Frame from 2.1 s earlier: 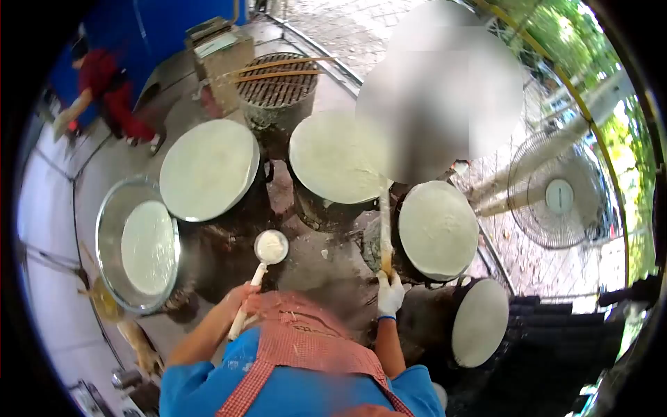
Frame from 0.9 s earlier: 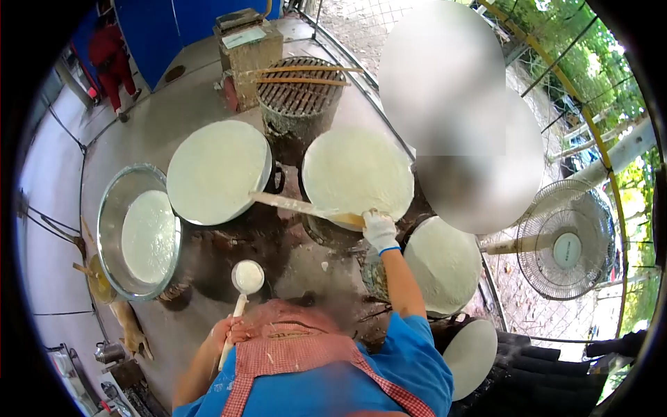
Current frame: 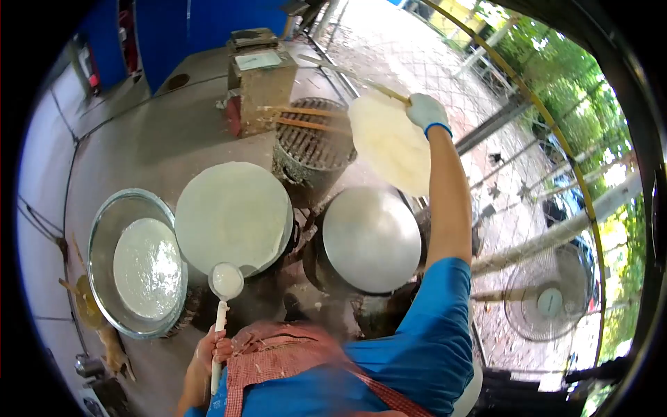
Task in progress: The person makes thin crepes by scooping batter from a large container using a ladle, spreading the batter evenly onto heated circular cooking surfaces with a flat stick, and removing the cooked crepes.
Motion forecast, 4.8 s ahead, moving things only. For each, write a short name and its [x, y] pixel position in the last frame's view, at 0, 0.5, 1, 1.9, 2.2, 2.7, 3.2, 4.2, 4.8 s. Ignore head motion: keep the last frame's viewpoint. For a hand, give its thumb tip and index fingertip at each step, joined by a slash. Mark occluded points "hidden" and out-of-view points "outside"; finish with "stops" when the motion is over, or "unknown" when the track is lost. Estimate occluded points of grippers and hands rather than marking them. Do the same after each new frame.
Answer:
metal ladle with pale handle: [222, 311] [222, 310] [178, 319] [143, 314] [112, 312] hidden [153, 300] [380, 221] [306, 245]
long flat wooden spreading stick: [356, 78] [330, 101] [311, 119] [149, 297] [146, 305] [83, 260] [219, 309] [429, 261] [399, 246]
thin round crepe: [391, 144] [323, 101] [319, 130] stops
left hand: [219, 330]/[222, 325] [223, 323]/[225, 316] [182, 332]/[184, 318] [146, 316]/[149, 320] [114, 310]/[113, 319] unknown
right hand: [414, 108]/[417, 107] [373, 114]/[374, 114] [318, 147]/[319, 149] [167, 304]/[177, 297] [171, 325]/[181, 315] [134, 313]/[136, 301] [264, 362]/[267, 352] [406, 301]/[409, 296] [384, 274]/[384, 273]

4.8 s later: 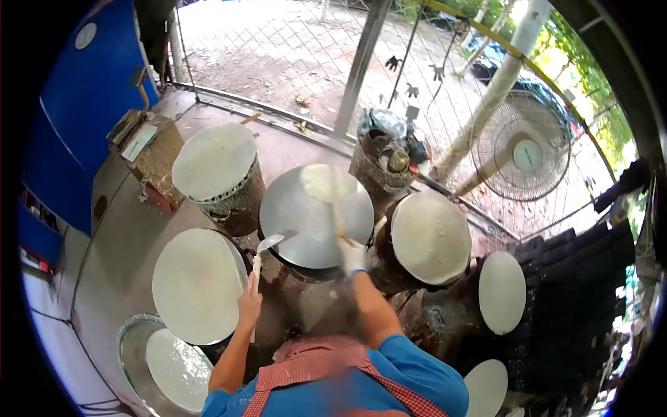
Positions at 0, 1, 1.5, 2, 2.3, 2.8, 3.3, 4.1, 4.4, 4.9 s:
metal ladle with pale handle: [257, 266] [266, 294] [276, 324] [275, 334] [276, 339] [274, 353] [261, 363] [262, 371] [274, 354] [288, 344]
long flat wooden spreading stick: [338, 206] [336, 191] [315, 209] [315, 226] [302, 219] [307, 236] [311, 276] [337, 254] [365, 228] [365, 188]
left hand: [258, 294]/[251, 272] [280, 323]/[265, 308] [291, 350]/[275, 337] [293, 357]/[277, 345] [294, 363]/[279, 351] [290, 376]/[276, 363] [268, 390]/[258, 371] [266, 392]/[268, 382] [275, 375]/[280, 380] [291, 366]/[292, 370]
right hand: [342, 240]/[344, 238] [364, 217]/[359, 217] [358, 221]/[353, 221] [363, 224]/[357, 225] [352, 214]/[345, 214] [362, 225]/[355, 224] [340, 310]/[340, 303] [349, 285]/[351, 280] [376, 266]/[378, 263] [373, 219]/[371, 225]

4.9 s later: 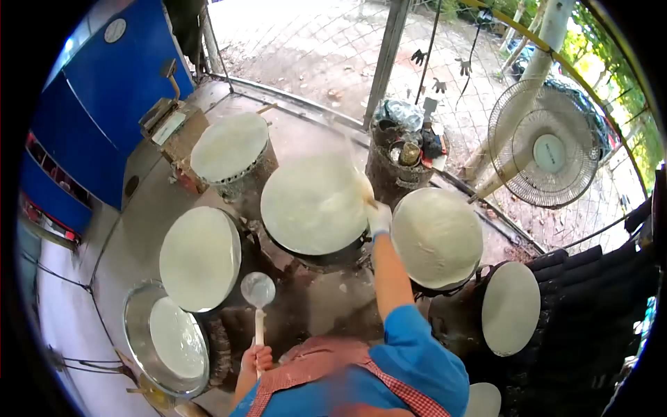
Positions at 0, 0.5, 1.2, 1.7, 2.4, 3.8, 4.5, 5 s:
metal ladle with pale handle: [260, 321] [234, 318] [253, 252] [262, 258] [299, 323] [213, 377] [203, 351] [181, 354]
long flat wooden spreading stick: [361, 177] [328, 229] [338, 221] [311, 242] [374, 280] [210, 123] [270, 117] [213, 136]
thin round crepe: [438, 238] [438, 238] [438, 238] [438, 238] [436, 237] [271, 164] [233, 144] [229, 145]
left hand: [258, 343]/[257, 347] [232, 337]/[235, 332] [259, 258]/[251, 267] [266, 261]/[268, 273] [291, 327]/[303, 325] [217, 381]/[217, 386] [205, 361]/[204, 352] [184, 360]/[183, 353]
right hand: [366, 210]/[366, 216] [340, 262]/[341, 259] [364, 259]/[369, 255] [333, 291]/[338, 281] [422, 306]/[428, 294] [227, 125]/[236, 119] [256, 142]/[259, 143] [233, 163]/[238, 159]

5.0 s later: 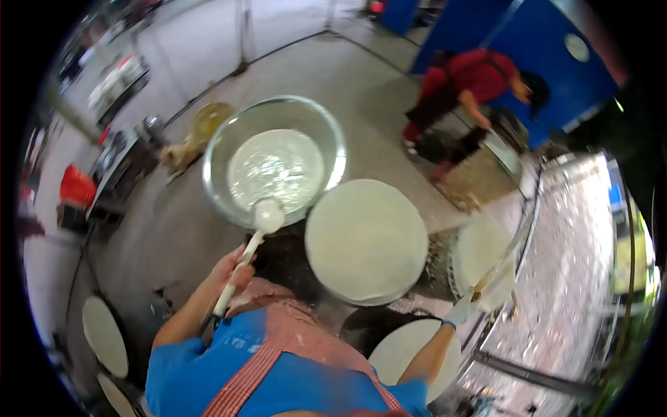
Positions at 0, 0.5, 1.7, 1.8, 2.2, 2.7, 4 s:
metal ladle with pale handle: [251, 248] [224, 202] [138, 43] [164, 95] [224, 224] outside outside
long flat wooden spreading stick: [500, 261] [252, 188] [249, 85] [243, 140] [266, 290] outside outside
left hand: [244, 250]/[253, 255] [232, 198]/[236, 200] [127, 78]/[146, 58] [155, 113]/[165, 107] [206, 229]/[205, 228] outside [344, 411]/outside
right hand: [468, 288]/[470, 289] [271, 207]/[282, 209] [218, 201]/[231, 193] [223, 226]/[230, 223] [228, 343]/[238, 342] outside outside

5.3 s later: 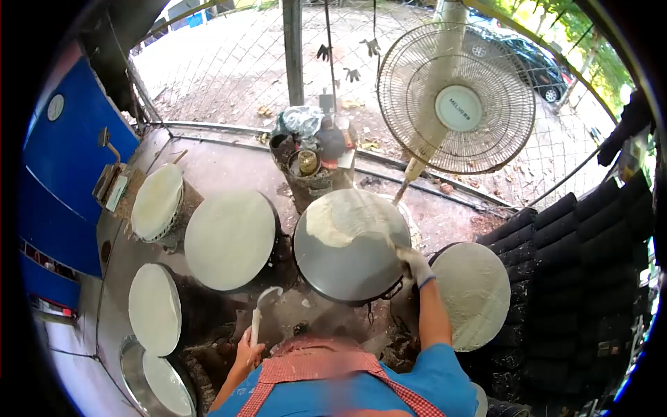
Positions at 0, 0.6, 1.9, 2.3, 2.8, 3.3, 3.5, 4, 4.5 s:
metal ladle with pale handle: [256, 318] [245, 334] [215, 358] [214, 357] [239, 351] [251, 347] [253, 351] [234, 337] [240, 321]
long flat wooden spreading stick: [384, 229] [335, 247] [329, 308] [346, 290] [315, 294] [382, 293] [397, 234] [373, 274] [359, 255]
left hand: [264, 345]/[255, 324] [246, 346]/[248, 344] [211, 368]/[216, 364] [212, 369]/[219, 364] [230, 357]/[239, 357] [244, 355]/[250, 359] [247, 360]/[252, 362] [228, 344]/[233, 346] [234, 324]/[231, 333]
right hand: [394, 259]/[392, 255] [382, 266]/[378, 262] [317, 343]/[324, 341] [336, 330]/[343, 328] [338, 334]/[344, 329] [377, 331]/[383, 327] [400, 272]/[405, 271] [366, 310]/[367, 307] [382, 300]/[388, 296]

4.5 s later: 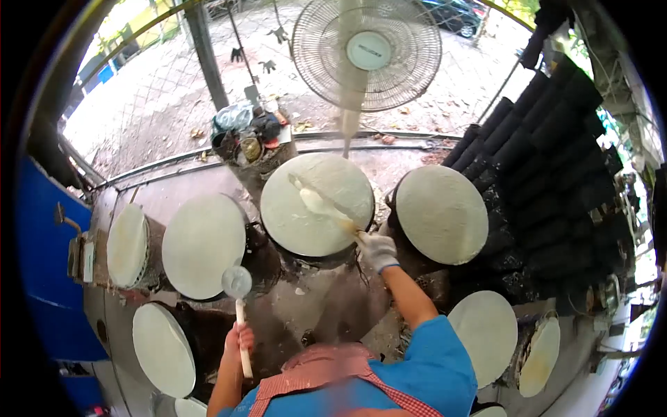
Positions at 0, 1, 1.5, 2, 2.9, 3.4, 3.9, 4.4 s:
metal ladle with pale handle: [241, 313] [287, 288] [343, 378] [389, 412] [383, 380] [412, 402] [396, 412] outside
long flat wooden spreading stick: [325, 204] [324, 257] [423, 370] [486, 403] [585, 380] [575, 402] [561, 387] [393, 367]
thin round crepe with golden center: [490, 413] [490, 413] [490, 413] [490, 413] outside [566, 363] [546, 368] hidden
left hand: [236, 319]/[237, 328] [286, 293]/[279, 302] [336, 376]/[324, 384] [379, 411]/[369, 416] [377, 380]/[366, 387] [404, 404]/[401, 414] outside outside
right hand: [363, 237]/[366, 232] [349, 320]/[358, 315] [404, 415]/[418, 409] outside outside [556, 394]/[553, 395] [532, 399]/[526, 405] [421, 402]/[422, 395]

